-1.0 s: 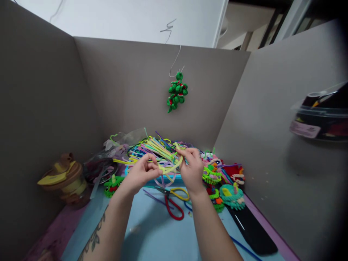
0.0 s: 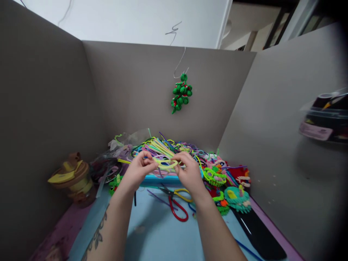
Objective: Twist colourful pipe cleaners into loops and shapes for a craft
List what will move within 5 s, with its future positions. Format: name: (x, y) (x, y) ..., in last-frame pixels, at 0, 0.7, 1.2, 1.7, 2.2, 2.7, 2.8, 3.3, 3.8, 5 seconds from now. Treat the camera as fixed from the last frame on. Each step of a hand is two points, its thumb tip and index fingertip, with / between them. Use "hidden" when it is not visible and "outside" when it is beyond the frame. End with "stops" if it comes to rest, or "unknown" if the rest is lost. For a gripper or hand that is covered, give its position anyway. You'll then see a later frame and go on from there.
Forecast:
yellow and lilac pipe cleaner piece: (165, 165) (164, 164) (164, 166) (163, 165) (171, 154) (173, 155) (172, 154) (181, 151) (176, 153) (166, 158)
left hand: (159, 163)/(151, 160) (160, 165)/(153, 160) (160, 166)/(153, 160) (160, 162)/(152, 160) (167, 166)/(165, 169) (171, 166)/(168, 170) (170, 166)/(167, 170) (163, 168)/(161, 173) (154, 167)/(154, 160) (164, 161)/(159, 156)
right hand: (176, 163)/(171, 162) (169, 165)/(170, 165) (170, 163)/(171, 163) (165, 168)/(166, 162) (173, 158)/(178, 153) (172, 160)/(180, 152) (172, 160)/(179, 153) (185, 154)/(191, 149) (182, 156)/(183, 151) (170, 161)/(169, 162)

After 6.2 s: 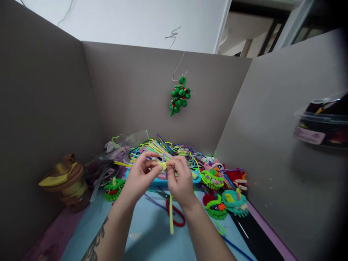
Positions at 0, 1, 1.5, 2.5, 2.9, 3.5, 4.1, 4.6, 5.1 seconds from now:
yellow and lilac pipe cleaner piece: (164, 165) (162, 166) (155, 160) (160, 162) (165, 164) (164, 163) (166, 160) (167, 162) (167, 164)
left hand: (163, 166)/(158, 158) (162, 168)/(158, 159) (155, 159)/(148, 155) (155, 160)/(150, 155) (162, 164)/(156, 158) (163, 166)/(158, 158) (165, 164)/(160, 159) (159, 162)/(158, 158) (159, 164)/(159, 159)
right hand: (170, 166)/(166, 169) (165, 166)/(165, 172) (163, 185)/(151, 181) (170, 167)/(169, 161) (165, 168)/(163, 169) (167, 164)/(169, 170) (167, 162)/(167, 166) (181, 160)/(181, 153) (184, 159)/(179, 156)

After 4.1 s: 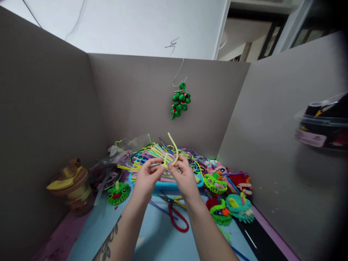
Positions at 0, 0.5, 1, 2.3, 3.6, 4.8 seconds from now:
yellow and lilac pipe cleaner piece: (167, 163) (169, 166) (169, 168) (166, 167) (158, 156) (166, 166)
left hand: (167, 167)/(162, 163) (161, 165)/(160, 162) (161, 168)/(160, 163) (162, 167)/(160, 162) (157, 163)/(152, 161) (168, 170)/(163, 166)
right hand: (169, 165)/(169, 169) (183, 163)/(182, 157) (185, 163)/(181, 160) (168, 170)/(167, 170) (158, 182)/(159, 186) (174, 167)/(170, 167)

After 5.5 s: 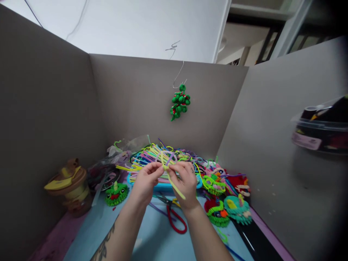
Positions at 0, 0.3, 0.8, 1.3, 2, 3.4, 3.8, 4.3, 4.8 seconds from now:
right hand: (171, 168)/(168, 168) (169, 169)/(166, 168) (169, 169)/(166, 169) (170, 171)/(166, 171) (167, 172)/(166, 165) (168, 165)/(167, 168) (181, 164)/(178, 158) (181, 165)/(175, 164) (174, 168)/(171, 167)

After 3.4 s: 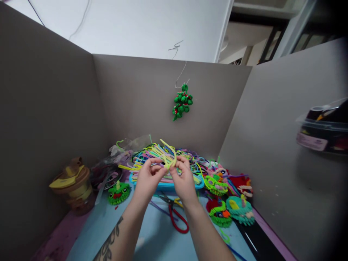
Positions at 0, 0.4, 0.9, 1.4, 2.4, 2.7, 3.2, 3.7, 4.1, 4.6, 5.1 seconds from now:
yellow and lilac pipe cleaner piece: (169, 163) (171, 166) (170, 169) (168, 169) (168, 161) (168, 162) (159, 157) (155, 156) (169, 163) (170, 163) (170, 166)
left hand: (167, 168)/(161, 162) (166, 169)/(159, 165) (165, 170)/(163, 164) (163, 169)/(162, 165) (165, 167)/(162, 162) (165, 168)/(164, 164) (159, 163)/(154, 160) (156, 161)/(150, 158) (169, 167)/(165, 164) (171, 169)/(166, 166) (170, 169)/(167, 166)
right hand: (171, 165)/(169, 168) (183, 163)/(181, 157) (184, 165)/(177, 163) (176, 168)/(174, 167) (166, 170)/(166, 164) (160, 173)/(161, 163) (161, 174)/(168, 164) (167, 175)/(163, 172) (172, 167)/(173, 170) (174, 167)/(171, 168) (173, 168)/(170, 170)

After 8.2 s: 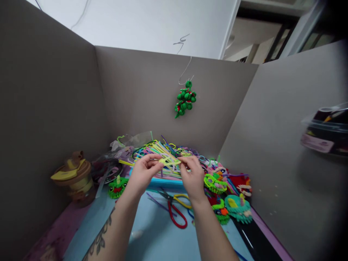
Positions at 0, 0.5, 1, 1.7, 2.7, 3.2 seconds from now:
left hand: (164, 164)/(162, 159) (163, 166)/(164, 160) (167, 167)/(166, 162) (170, 166)/(167, 165) (164, 168)/(161, 163) (165, 163)/(158, 159)
right hand: (183, 163)/(178, 159) (178, 166)/(173, 161) (174, 165)/(175, 164) (174, 165)/(177, 162) (171, 166)/(174, 165) (170, 168)/(171, 167)

